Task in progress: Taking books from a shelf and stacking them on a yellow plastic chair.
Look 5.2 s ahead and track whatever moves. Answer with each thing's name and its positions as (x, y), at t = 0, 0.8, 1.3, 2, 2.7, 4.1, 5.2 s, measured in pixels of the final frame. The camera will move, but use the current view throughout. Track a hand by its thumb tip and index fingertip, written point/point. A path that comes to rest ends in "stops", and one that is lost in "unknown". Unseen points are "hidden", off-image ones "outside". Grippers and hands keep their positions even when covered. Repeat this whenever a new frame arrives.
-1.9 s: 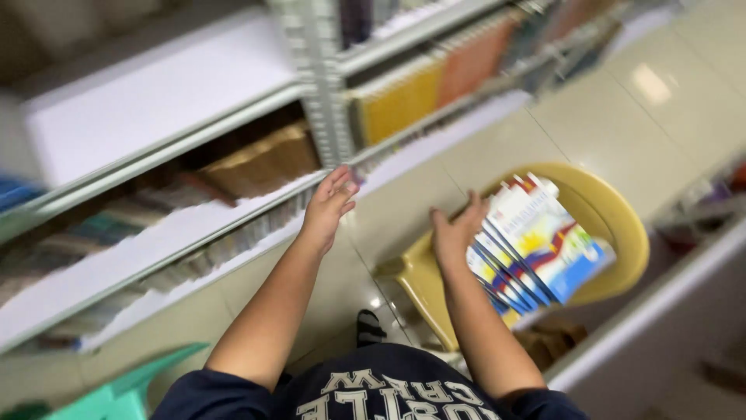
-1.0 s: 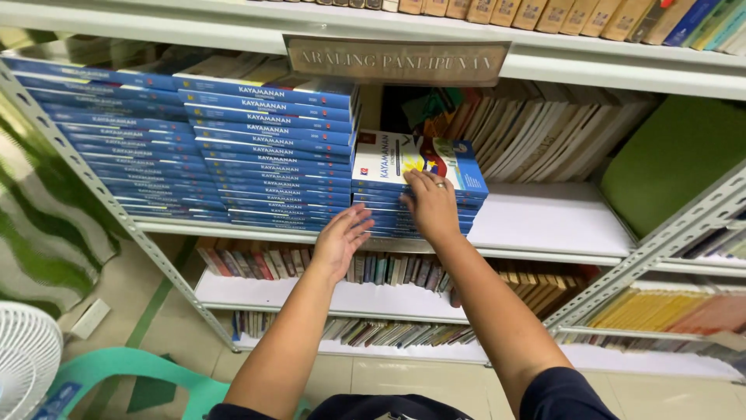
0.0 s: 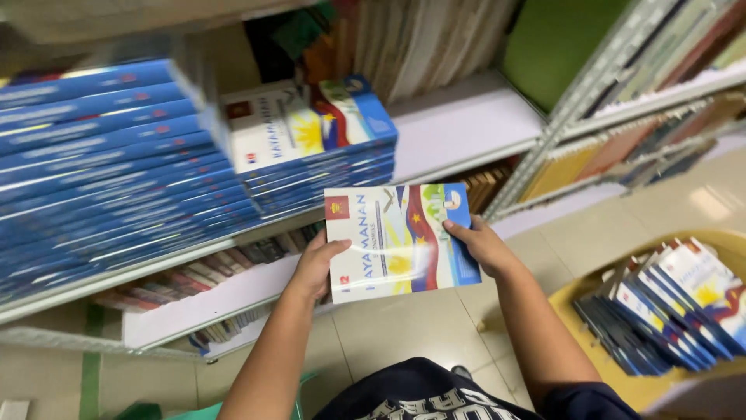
white and blue Kayamanan textbook: (402, 239) (648, 308) (708, 292) (703, 278) stops
white and blue Kayamanan textbook: (309, 123) (309, 123) (309, 123) (309, 123) (309, 123) (347, 187) (726, 292)
left hand: (347, 242)/(351, 224) (626, 274)/(629, 260) (682, 263)/(673, 234) (529, 225)/(526, 204) (295, 239)/(289, 222) (295, 205)/(313, 194) (669, 268)/(659, 248)
right hand: (447, 221)/(451, 215) (722, 339)/(723, 335) outside (595, 236)/(604, 214) (343, 183)/(335, 140) (402, 215)/(421, 170) outside

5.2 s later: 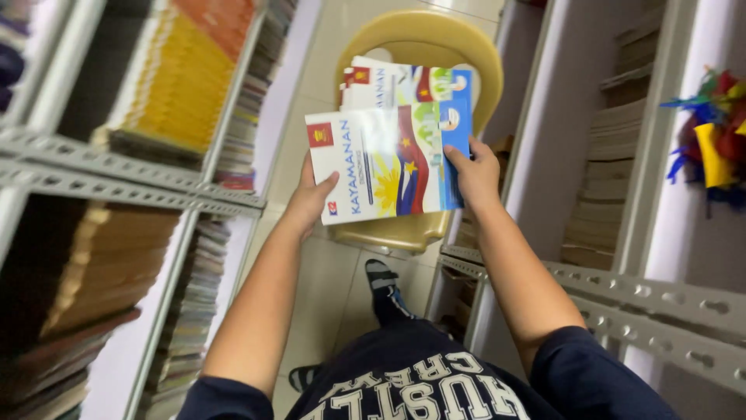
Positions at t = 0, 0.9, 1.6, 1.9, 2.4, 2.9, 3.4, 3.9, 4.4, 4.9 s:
white and blue Kayamanan textbook: (390, 161) (397, 104) (397, 104) (397, 104) (397, 104) (397, 104) (397, 104) hidden hidden hidden
white and blue Kayamanan textbook: outside outside outside outside outside (102, 399) (341, 175) (408, 101) (400, 70) (400, 70)
left hand: (337, 175)/(320, 148) (262, 235)/(239, 207) outside outside outside outside (275, 179)/(260, 156) (360, 112)/(330, 79) (286, 185)/(271, 153) outside
right hand: (448, 149)/(455, 135) (304, 203)/(299, 157) outside outside outside (90, 390)/(130, 337) (380, 153)/(404, 131) (445, 109)/(488, 69) (330, 176)/(335, 133) outside

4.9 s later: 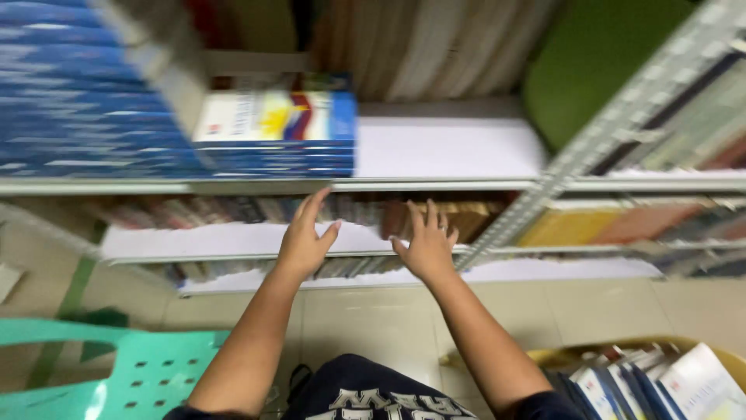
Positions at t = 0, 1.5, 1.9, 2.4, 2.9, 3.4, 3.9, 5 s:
white and blue Kayamanan textbook: (276, 117) (276, 117) (276, 117) (276, 117) (276, 117) (276, 117) (276, 117) (324, 211)
white and blue Kayamanan textbook: hidden (373, 222) (516, 305) (674, 416) (694, 418) (724, 418) stops
left hand: (338, 230)/(328, 193) (303, 208)/(320, 190) (495, 259)/(493, 242) (691, 367)/(697, 352) (649, 352)/(651, 320) (443, 234)/(438, 204) (241, 207)/(233, 183) (277, 203)/(298, 197)
right hand: (393, 243)/(412, 203) (416, 211)/(419, 207) (597, 337)/(597, 335) outside (683, 395)/(731, 401) (493, 262)/(521, 233) (292, 188)/(288, 139) (351, 217)/(382, 182)

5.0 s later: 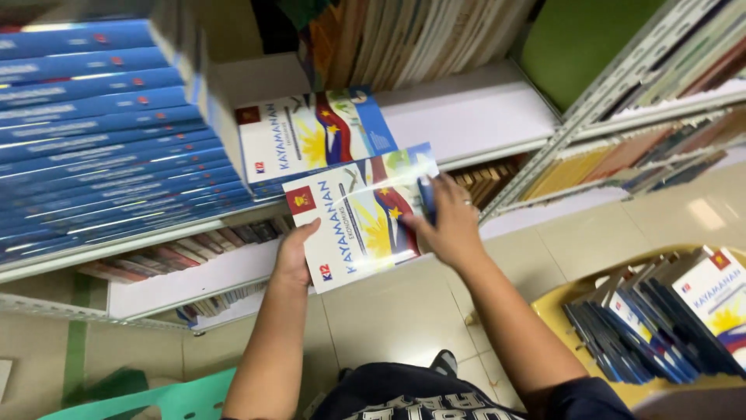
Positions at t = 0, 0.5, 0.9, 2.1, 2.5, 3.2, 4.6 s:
white and blue Kayamanan textbook: (367, 217) (519, 248) (693, 295) outside stops
white and blue Kayamanan textbook: (315, 133) (315, 133) (315, 133) (315, 133) (315, 133) (323, 140) (541, 272)
left hand: (317, 220)/(331, 209) (475, 220)/(481, 207) (656, 260)/(652, 238) (681, 290)/(698, 245) (503, 226)/(492, 184) (287, 240)/(256, 209) (508, 252)/(504, 239)
right hand: (407, 218)/(433, 176) (577, 250)/(581, 239) outside (715, 317)/outside (544, 239)/(572, 200) (316, 192)/(313, 146) (599, 278)/(598, 276)

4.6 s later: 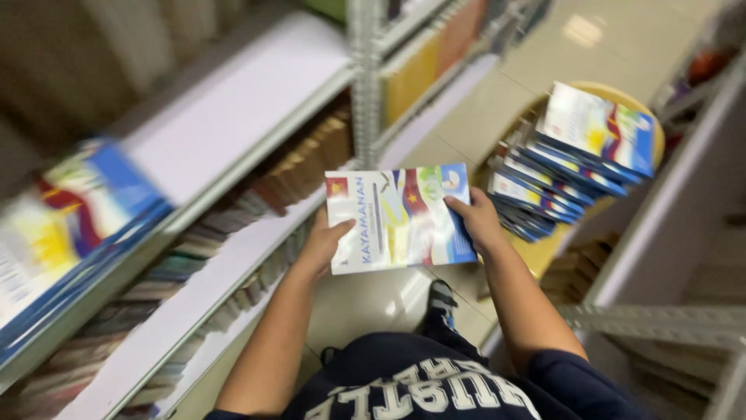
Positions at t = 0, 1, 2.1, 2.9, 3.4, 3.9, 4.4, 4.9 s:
white and blue Kayamanan textbook: (400, 218) (603, 115) hidden hidden (589, 112) (589, 112) hidden hidden
white and blue Kayamanan textbook: (58, 228) (58, 228) (58, 228) (98, 256) (246, 227) (479, 136) (592, 118) (597, 112)
left hand: (352, 223)/(348, 207) (555, 134)/(539, 102) (139, 312)/(79, 309) (14, 356)/(73, 296) (191, 284)/(203, 252) (434, 135)/(420, 115) (554, 112)/(553, 81) (557, 109)/(541, 80)
right hand: (448, 199)/(450, 194) (614, 145)/(631, 127) (173, 268)/(130, 226) (139, 305)/(98, 278) (286, 199)/(295, 184) (543, 139)/(544, 131) (649, 126)/(654, 130) (605, 123)/(631, 103)

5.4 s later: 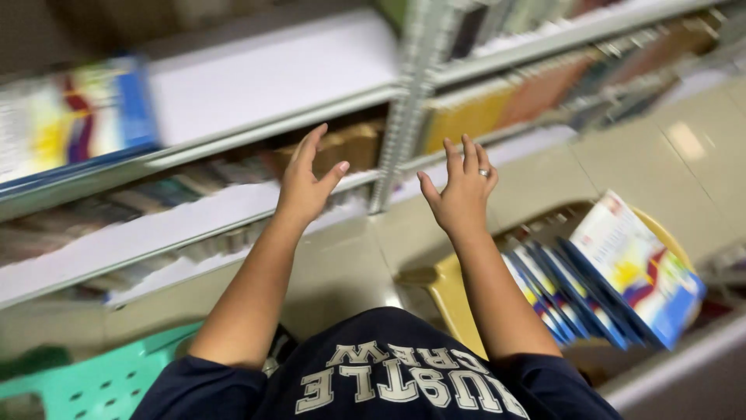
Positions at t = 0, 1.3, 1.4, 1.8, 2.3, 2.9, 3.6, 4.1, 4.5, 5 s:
white and blue Kayamanan textbook: (64, 120) (38, 178) (69, 183) (232, 214) (576, 246) (680, 265) (648, 271) hidden hidden hidden
white and blue Kayamanan textbook: hidden (65, 115) (65, 115) (65, 115) (65, 115) (65, 115) (65, 115) (65, 115) (90, 123) (130, 105)
left hand: (347, 165)/(324, 124) outside/(66, 189) (58, 209)/(101, 192) (180, 218)/(223, 202) (486, 223)/(497, 201) (590, 232)/(596, 204) (308, 190)/(299, 167) (15, 257)/(3, 242) (20, 236)/(4, 215) (73, 159)/(34, 135)
right hand: (421, 177)/(447, 142) (80, 234)/(67, 197) (102, 230)/(105, 205) (302, 205)/(328, 194) (602, 281)/(666, 279) (650, 286)/(689, 286) (382, 198)/(399, 159) (82, 224)/(85, 170) (81, 198)/(96, 140) (140, 143)/(159, 118)

